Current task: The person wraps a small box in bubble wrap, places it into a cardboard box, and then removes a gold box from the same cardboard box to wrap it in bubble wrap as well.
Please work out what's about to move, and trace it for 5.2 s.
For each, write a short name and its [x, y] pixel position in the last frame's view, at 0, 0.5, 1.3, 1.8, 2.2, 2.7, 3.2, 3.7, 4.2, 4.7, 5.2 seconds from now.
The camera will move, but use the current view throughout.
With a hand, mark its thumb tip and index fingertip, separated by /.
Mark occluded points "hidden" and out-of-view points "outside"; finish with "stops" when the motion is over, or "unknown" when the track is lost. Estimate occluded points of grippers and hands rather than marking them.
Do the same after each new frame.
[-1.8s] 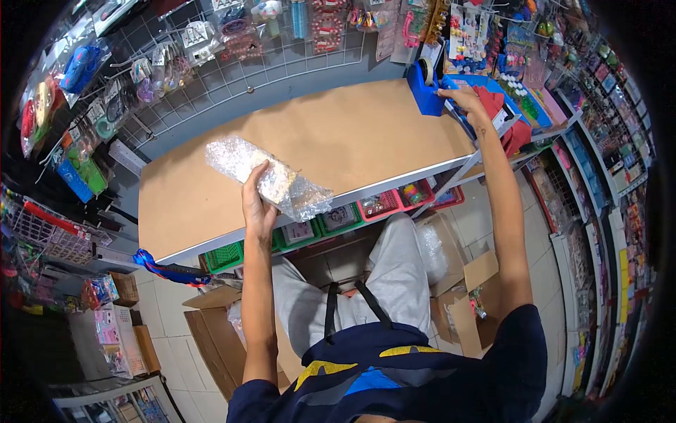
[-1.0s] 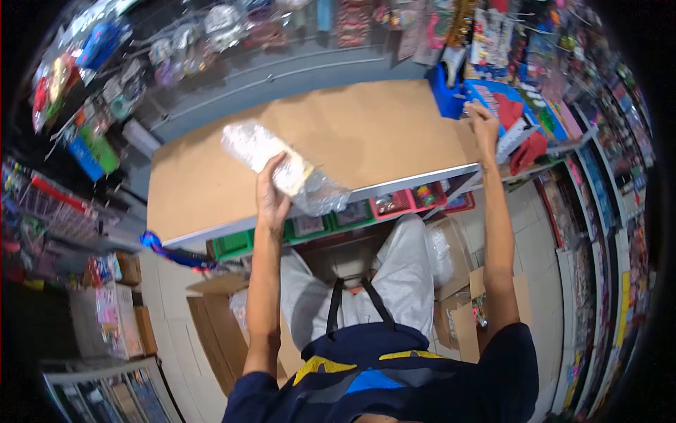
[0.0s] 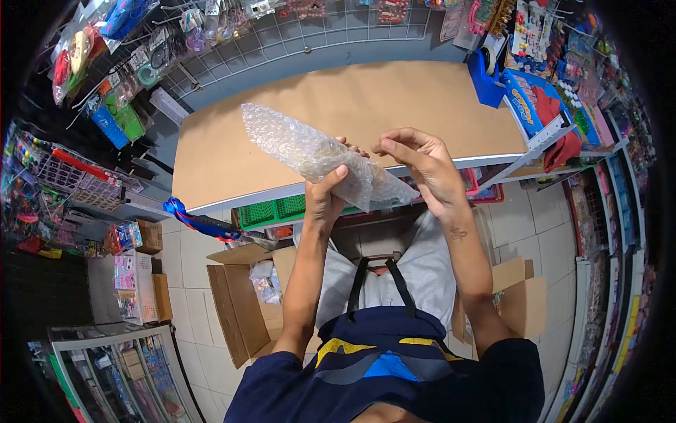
small gold box in bubble wrap: [325, 159] [325, 159] [321, 165] [334, 169] [332, 147] [342, 130] [340, 138] [337, 134] [334, 127] stops
left hand: [343, 170]/[338, 137] [351, 171]/[341, 138] [359, 190]/[346, 152] [368, 197]/[366, 159] [340, 138]/[342, 127] [355, 115]/[325, 103] [335, 184]/[336, 155] [328, 175]/[338, 157] [337, 158]/[330, 145] [336, 151]/[327, 142] [332, 152]/[327, 144]
right hand: [386, 148]/[378, 138] [377, 153]/[366, 150] [367, 165]/[362, 149] [374, 159]/[360, 153] [399, 161]/[397, 140] [382, 163]/[365, 152] [377, 166]/[365, 157] [372, 159]/[363, 150] [362, 139]/[360, 134] [362, 137]/[359, 132] [361, 130]/[359, 128]

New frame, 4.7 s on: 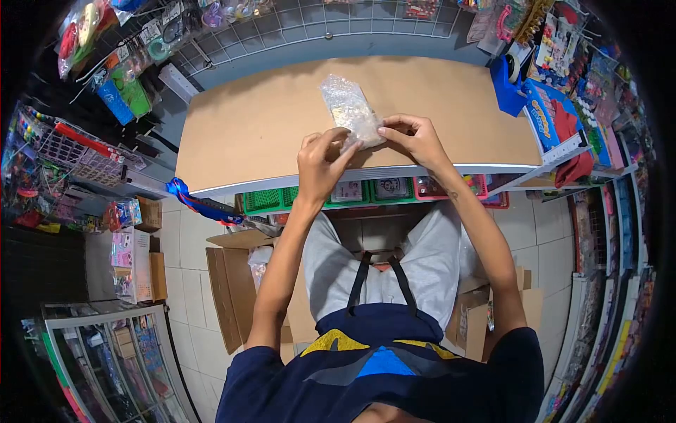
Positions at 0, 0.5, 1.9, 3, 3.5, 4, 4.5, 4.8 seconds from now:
small gold box in bubble wrap: [353, 117] [352, 116] [352, 111] [368, 121] [343, 114] stops
left hand: [353, 143]/[345, 133] [350, 144]/[345, 135] [347, 135]/[346, 125] [388, 160]/[388, 129] [363, 145]/[360, 120] stops
right hand: [381, 131]/[378, 126] [381, 125]/[378, 121] [367, 124]/[379, 119] [405, 122]/[400, 118] [519, 86]/[521, 88] [518, 85]/[518, 90] [520, 93]/[519, 96] [520, 99]/[519, 102]

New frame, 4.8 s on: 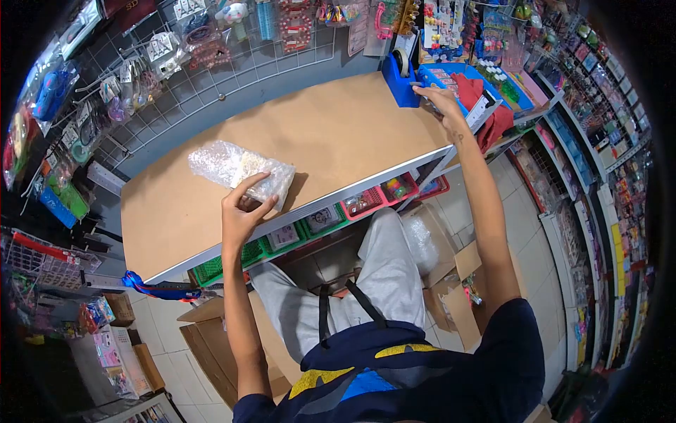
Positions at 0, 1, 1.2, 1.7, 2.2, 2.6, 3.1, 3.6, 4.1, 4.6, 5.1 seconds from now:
small gold box in bubble wrap: [248, 172] [262, 180] [265, 182] [268, 189] [271, 190] [275, 191] [280, 184] [288, 188] [291, 196] [277, 183] [296, 173]
left hand: [274, 198]/[265, 175] [287, 205]/[282, 179] [287, 210]/[283, 181] [291, 216]/[282, 179] [294, 221]/[283, 177] [297, 222]/[276, 174] [288, 210]/[245, 180] [271, 193]/[255, 180] [274, 191]/[274, 181] [266, 159]/[255, 145] [295, 195]/[287, 163]
right hand: [415, 89]/[415, 92] [332, 161]/[327, 151] [312, 176]/[306, 164] [306, 190]/[302, 185] [293, 197]/[291, 181] [287, 195]/[296, 155] [301, 187]/[302, 160] [303, 182]/[300, 168] [301, 184]/[298, 179] [292, 164]/[295, 165] [302, 168]/[313, 171]

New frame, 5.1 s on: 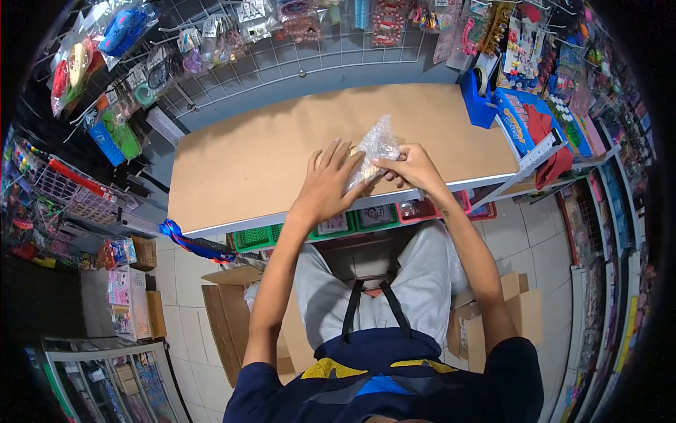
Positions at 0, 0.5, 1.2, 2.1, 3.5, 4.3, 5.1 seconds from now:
small gold box in bubble wrap: [368, 164] [355, 164] [345, 156] [343, 150] [340, 150] [343, 153] [343, 166]
left hand: [362, 185]/[361, 153] [338, 183]/[358, 156] [343, 198]/[345, 180] [341, 174]/[336, 157] [339, 153]/[320, 147] [341, 159]/[328, 147] [331, 165]/[321, 143]
right hand: [375, 161]/[383, 166] [403, 143]/[402, 131] [386, 183]/[374, 173] [370, 158]/[367, 152] [357, 142]/[360, 140] [352, 143]/[359, 143] [356, 156]/[356, 149]

